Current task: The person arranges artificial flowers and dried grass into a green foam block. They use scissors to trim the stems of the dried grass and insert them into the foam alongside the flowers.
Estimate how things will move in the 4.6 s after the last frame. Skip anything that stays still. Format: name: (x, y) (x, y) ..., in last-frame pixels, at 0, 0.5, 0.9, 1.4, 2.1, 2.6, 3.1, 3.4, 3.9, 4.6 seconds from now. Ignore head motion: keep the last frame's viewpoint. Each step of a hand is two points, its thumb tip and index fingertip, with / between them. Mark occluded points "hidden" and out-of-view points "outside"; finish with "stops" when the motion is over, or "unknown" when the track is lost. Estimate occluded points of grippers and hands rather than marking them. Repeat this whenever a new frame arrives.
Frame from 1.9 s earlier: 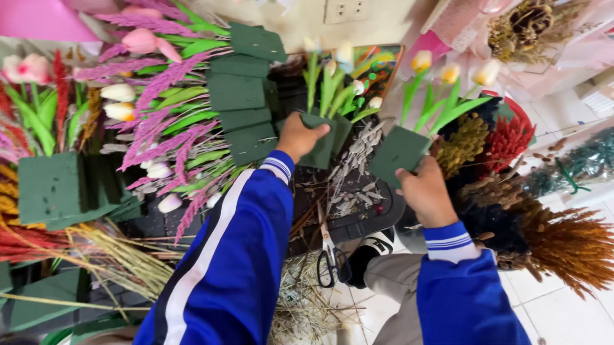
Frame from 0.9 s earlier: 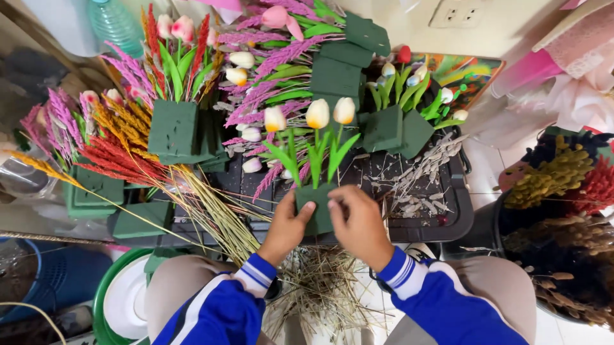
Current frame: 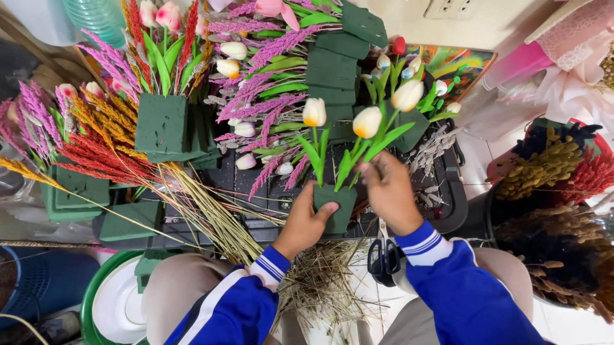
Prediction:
white and orange artificial tulip: (386, 132) (397, 105) (379, 107) (370, 111) (362, 129) (368, 138) (359, 145) (357, 146) (350, 138) (337, 139)
white and orange artificial tulip: (317, 147) (313, 152) (311, 152) (308, 154) (310, 155) (309, 153) (307, 154) (308, 154) (295, 149) (286, 154)
left hand: (337, 203)/(331, 192) (336, 210)/(335, 199) (335, 206)/(335, 197) (336, 207)/(333, 197) (338, 208)/(336, 198) (342, 207)/(338, 196) (338, 207)/(335, 198) (336, 207)/(335, 196) (331, 200)/(328, 187) (309, 179)/(313, 173)
right hand: (368, 167)/(359, 164) (367, 160)/(359, 160) (359, 168)/(354, 168) (352, 177)/(348, 178) (352, 178)/(348, 181) (352, 175)/(349, 180) (349, 184)/(349, 191) (346, 186)/(346, 192) (354, 185)/(345, 177) (334, 198)/(332, 189)

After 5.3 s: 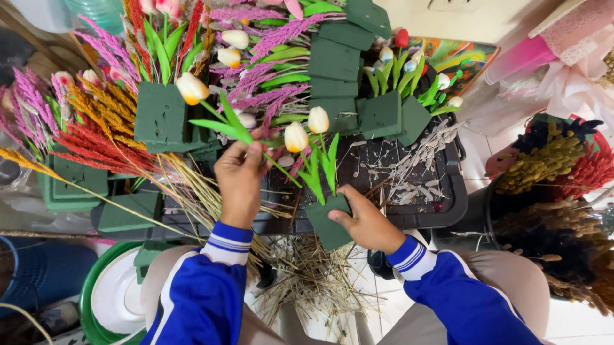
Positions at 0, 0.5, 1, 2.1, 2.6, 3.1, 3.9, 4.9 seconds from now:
green foam block with white tulips: (331, 221) (334, 221) (337, 219) (339, 214) (341, 211) (339, 205) (340, 195) (319, 172)
white and orange artificial tulip: (325, 153) (337, 150) (339, 149) (347, 143) (352, 139) (358, 134) (369, 126) (329, 108)
white and orange artificial tulip: (228, 124) (266, 133) (274, 132) (299, 140) (304, 145) (309, 140) (317, 130) (290, 117)
left hand: (257, 143)/(263, 140) (287, 151)/(288, 143) (295, 155)/(298, 146) (316, 168)/(317, 160) (323, 174)/(326, 166) (323, 174)/(319, 162) (333, 191)/(327, 175) (288, 164)/(291, 172)
right hand: (331, 211)/(332, 201) (340, 210)/(341, 201) (341, 208)/(342, 200) (340, 201)/(341, 193) (343, 197)/(344, 188) (341, 193)/(343, 183) (346, 186)/(347, 177) (364, 184)/(373, 164)

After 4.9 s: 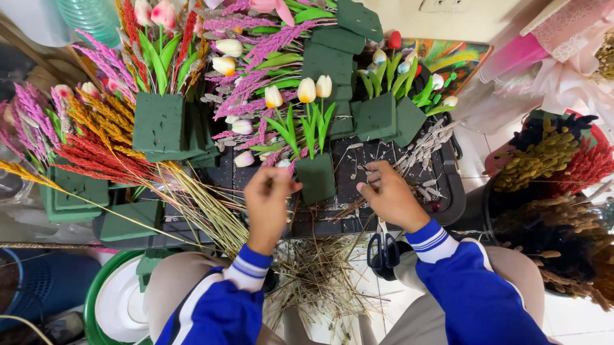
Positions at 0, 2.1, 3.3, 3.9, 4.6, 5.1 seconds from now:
orange dried grass stalk: (60, 190) (60, 190) (61, 187) outside (281, 122) (296, 119)
black-handled scissors: (383, 244) (383, 244) (383, 244) (383, 244) (382, 226) (382, 228)
left hand: (284, 170)/(288, 178) (298, 262)/(295, 257) (139, 217)/(122, 225) (105, 215)/(105, 212) (308, 204)/(310, 205) (311, 202)/(314, 207)
right hand: (361, 187)/(369, 168) (358, 190)/(368, 162) (358, 196)/(354, 174) (358, 198)/(354, 177) (373, 237)/(385, 229) (383, 241)/(384, 226)

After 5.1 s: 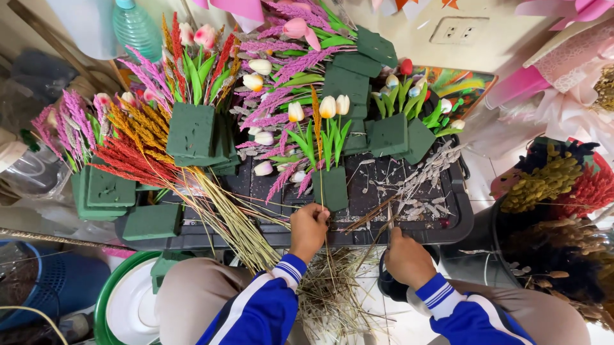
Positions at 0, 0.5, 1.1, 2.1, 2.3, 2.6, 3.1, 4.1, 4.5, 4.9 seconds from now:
black-handled scissors: (392, 240) (390, 231) (403, 229) (426, 223) (402, 215) (372, 212) (364, 210) (364, 214) stops
right hand: (392, 253)/(394, 239) (398, 250)/(390, 235) (408, 247)/(408, 233) (425, 242)/(434, 232) (403, 233)/(404, 217) (378, 225)/(376, 212) (364, 225)/(368, 212) (364, 229)/(368, 216) stops

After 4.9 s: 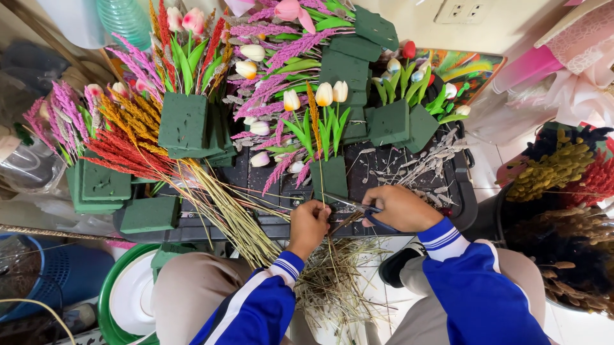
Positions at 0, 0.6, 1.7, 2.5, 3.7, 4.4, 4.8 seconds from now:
orange dried grass stalk: (315, 125) (314, 125) (313, 125) (319, 138) stops
black-handled scissors: (362, 208) (362, 207) (361, 208) (378, 201) (382, 184) (382, 185) (388, 191)
left hand: (327, 210)/(329, 212) (327, 211)/(329, 211) (327, 210)/(329, 211) (309, 196)/(310, 198) (349, 263)/(349, 279) (350, 269)/(336, 302) (316, 218)/(304, 220)
right hand: (365, 220)/(367, 209) (365, 220)/(365, 209) (362, 221)/(364, 211) (386, 217)/(384, 203) (393, 204)/(397, 192) (374, 205)/(382, 189) (343, 202)/(345, 200)

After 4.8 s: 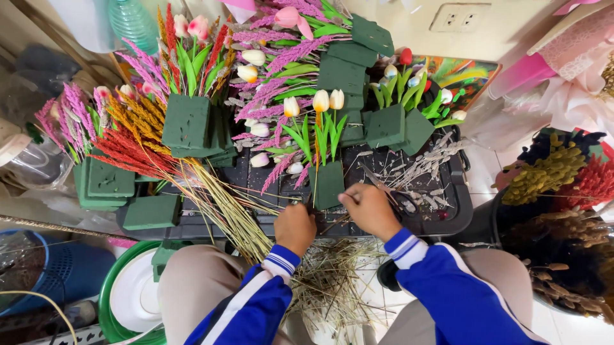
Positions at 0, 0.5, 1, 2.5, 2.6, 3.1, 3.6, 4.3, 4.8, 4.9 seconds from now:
green foam block with white tulips: (327, 185) (327, 185) (327, 185) (335, 214) (336, 213) (341, 216) stops
white and orange artificial tulip: (336, 127) (336, 127) (336, 127) (352, 147) (354, 147) (369, 150) (366, 146) (374, 149) (378, 153) (379, 152)
white and orange artificial tulip: (300, 134) (300, 134) (300, 134) (305, 166) (305, 164) (316, 163) (314, 156) (319, 158) (320, 163) (320, 163)
orange dried grass stalk: (318, 141) (315, 143) (305, 145) (364, 113) (367, 120) (354, 117) (368, 112) (365, 117) (366, 110) (363, 118)
left hand: (313, 217)/(301, 219) (304, 217)/(297, 215) (317, 265)/(299, 257) (343, 223)/(336, 200) (344, 222)/(338, 199) (346, 225)/(342, 201) (344, 226)/(341, 202) (350, 226)/(344, 205) stops
right hand: (339, 200)/(341, 199) (312, 195)/(316, 195) (317, 204)/(321, 209) (344, 180)/(344, 178) (347, 180)/(347, 179) (348, 184)/(348, 181) (349, 183)/(349, 182) (348, 187)/(346, 186) stops

